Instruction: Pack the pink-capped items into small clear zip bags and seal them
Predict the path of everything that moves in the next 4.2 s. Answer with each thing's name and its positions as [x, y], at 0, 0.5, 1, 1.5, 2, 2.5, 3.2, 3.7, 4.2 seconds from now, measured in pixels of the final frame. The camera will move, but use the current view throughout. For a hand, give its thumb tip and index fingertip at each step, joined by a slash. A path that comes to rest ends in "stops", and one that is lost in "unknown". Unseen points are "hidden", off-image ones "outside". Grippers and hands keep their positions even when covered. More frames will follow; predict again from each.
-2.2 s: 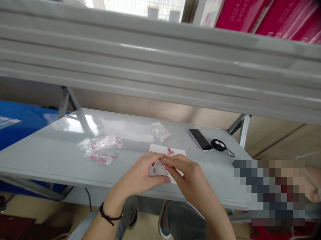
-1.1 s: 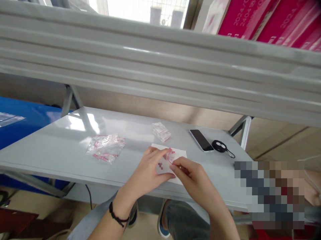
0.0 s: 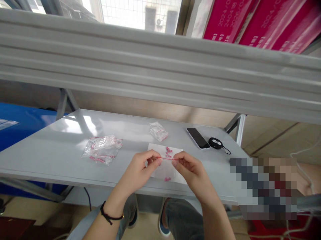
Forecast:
small clear zip bag with red seal: [167, 170] [168, 174] [165, 177] [149, 176] [98, 144] [103, 145] stops
bunch of small pink-capped items: [168, 179] [167, 182] [164, 183] [150, 189] [92, 152] hidden hidden hidden hidden
left hand: [162, 159]/[162, 164] [166, 163]/[167, 168] [164, 165]/[165, 172] [143, 165]/[141, 172] [102, 133]/[104, 136] [155, 135]/[158, 134] [158, 130]/[159, 127] unknown
right hand: [173, 161]/[172, 163] [173, 165]/[174, 170] [168, 166]/[167, 174] [190, 165]/[196, 177] [195, 160]/[197, 170] [183, 157]/[177, 156] [174, 156]/[166, 156] [172, 155]/[167, 156] [179, 154]/[173, 156]

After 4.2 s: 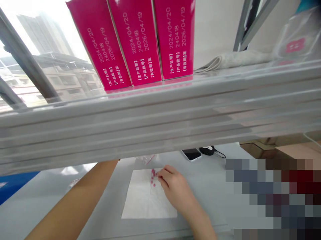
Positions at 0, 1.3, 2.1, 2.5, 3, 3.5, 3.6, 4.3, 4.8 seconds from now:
small clear zip bag with red seal: hidden [127, 212] [124, 223] [120, 218] [117, 194] [107, 194] [113, 192] [123, 215] [125, 202]
bunch of small pink-capped items: [153, 181] [153, 181] [153, 181] [153, 181] [154, 173] [156, 172] [155, 172] [123, 206] [114, 207]
left hand: [149, 140]/[148, 135] [140, 228]/[147, 203] outside/[147, 212] [117, 238]/[141, 208] [119, 212]/[130, 182] [97, 191]/[122, 176] [108, 193]/[127, 177] [126, 230]/[145, 202] [140, 206]/[140, 180]
right hand: [163, 176]/[158, 180] [138, 215]/[126, 213] [140, 221]/[133, 234] [137, 218]/[129, 227] [160, 173]/[157, 173] [158, 172]/[157, 174] [158, 171]/[157, 174] [134, 209]/[122, 213] [134, 203]/[130, 197]

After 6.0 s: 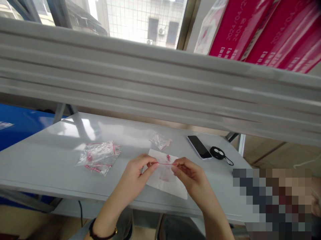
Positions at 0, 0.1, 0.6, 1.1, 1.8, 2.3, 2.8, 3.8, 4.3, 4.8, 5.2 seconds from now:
small clear zip bag with red seal: [164, 173] [164, 173] [164, 176] [167, 178] [162, 181] [163, 181] [162, 177] [103, 153] [101, 154] stops
small clear zip bag with red seal: hidden hidden hidden hidden hidden hidden hidden hidden hidden [166, 142] [166, 157]
bunch of small pink-capped items: [164, 179] [164, 178] [164, 183] [166, 184] [161, 189] [159, 189] [157, 184] hidden hidden hidden hidden
left hand: [158, 164]/[159, 167] [158, 165]/[159, 169] [159, 166]/[159, 171] [162, 169]/[163, 173] [164, 170]/[165, 175] [165, 171]/[166, 177] [162, 167]/[162, 173] [111, 138]/[113, 140] [162, 145]/[165, 139] [167, 136]/[167, 138] [165, 159]/[169, 159]
right hand: [173, 167]/[172, 168] [173, 167]/[173, 169] [171, 170]/[169, 171] [171, 169]/[170, 174] [167, 172]/[165, 177] [167, 171]/[166, 178] [172, 169]/[176, 176] [198, 169]/[189, 167] [195, 164]/[189, 165] [197, 162]/[192, 164] [184, 166]/[178, 158]

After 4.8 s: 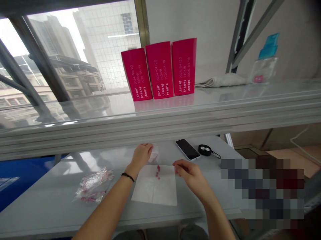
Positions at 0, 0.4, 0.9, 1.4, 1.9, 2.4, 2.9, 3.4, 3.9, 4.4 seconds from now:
small clear zip bag with red seal: [152, 154] [147, 170] [145, 171] [146, 171] [148, 172] [147, 172] [147, 174] [146, 174] [142, 181] [143, 183]
left hand: [152, 148]/[153, 150] [146, 171]/[150, 170] [143, 171]/[147, 170] [145, 172]/[148, 171] [147, 174]/[150, 174] [144, 172]/[147, 174] [145, 174]/[147, 176] [143, 178]/[146, 174] [150, 191]/[149, 165] [152, 195]/[151, 169]
right hand: [176, 166]/[173, 169] [160, 174]/[154, 167] [156, 177]/[149, 169] [157, 177]/[149, 172] [158, 174]/[151, 171] [156, 177]/[147, 172] [156, 183]/[146, 173] [156, 187]/[144, 178] [161, 192]/[146, 189] [158, 190]/[147, 189]

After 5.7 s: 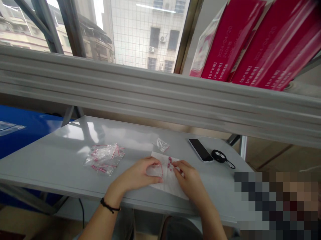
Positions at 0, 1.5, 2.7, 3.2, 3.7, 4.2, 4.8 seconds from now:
small clear zip bag with red seal: [155, 171] [155, 170] [157, 165] [157, 165] [156, 164] [156, 165] [158, 167]
bunch of small pink-capped items: [171, 165] [170, 163] [170, 161] [170, 162] [169, 162] [168, 161] [166, 160]
left hand: [162, 181]/[163, 168] [162, 180]/[163, 164] [164, 170]/[166, 162] [163, 168]/[165, 161] [162, 168]/[164, 160] [164, 170]/[166, 161] [168, 175]/[169, 162]
right hand: [176, 168]/[171, 166] [172, 166]/[169, 167] [174, 166]/[167, 163] [175, 167]/[167, 163] [171, 166]/[166, 166] stops

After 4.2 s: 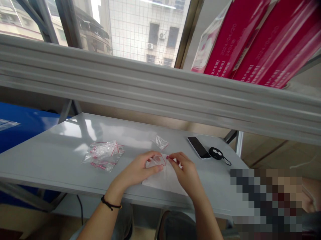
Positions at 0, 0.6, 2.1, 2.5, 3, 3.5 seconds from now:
small clear zip bag with red seal: [156, 162] [158, 163] [169, 171] [170, 174] [169, 177] [168, 176]
bunch of small pink-capped items: [168, 158] [166, 157] [169, 179] [170, 184] stops
left hand: [163, 166]/[165, 158] [168, 171]/[168, 158] [163, 160]/[164, 163] [165, 162]/[166, 166] [168, 166]/[168, 170] [168, 165]/[170, 171]
right hand: [171, 160]/[167, 160] [171, 161]/[165, 160] [175, 161]/[176, 167] [174, 166]/[175, 169] [172, 167]/[171, 172] [171, 168]/[170, 173]

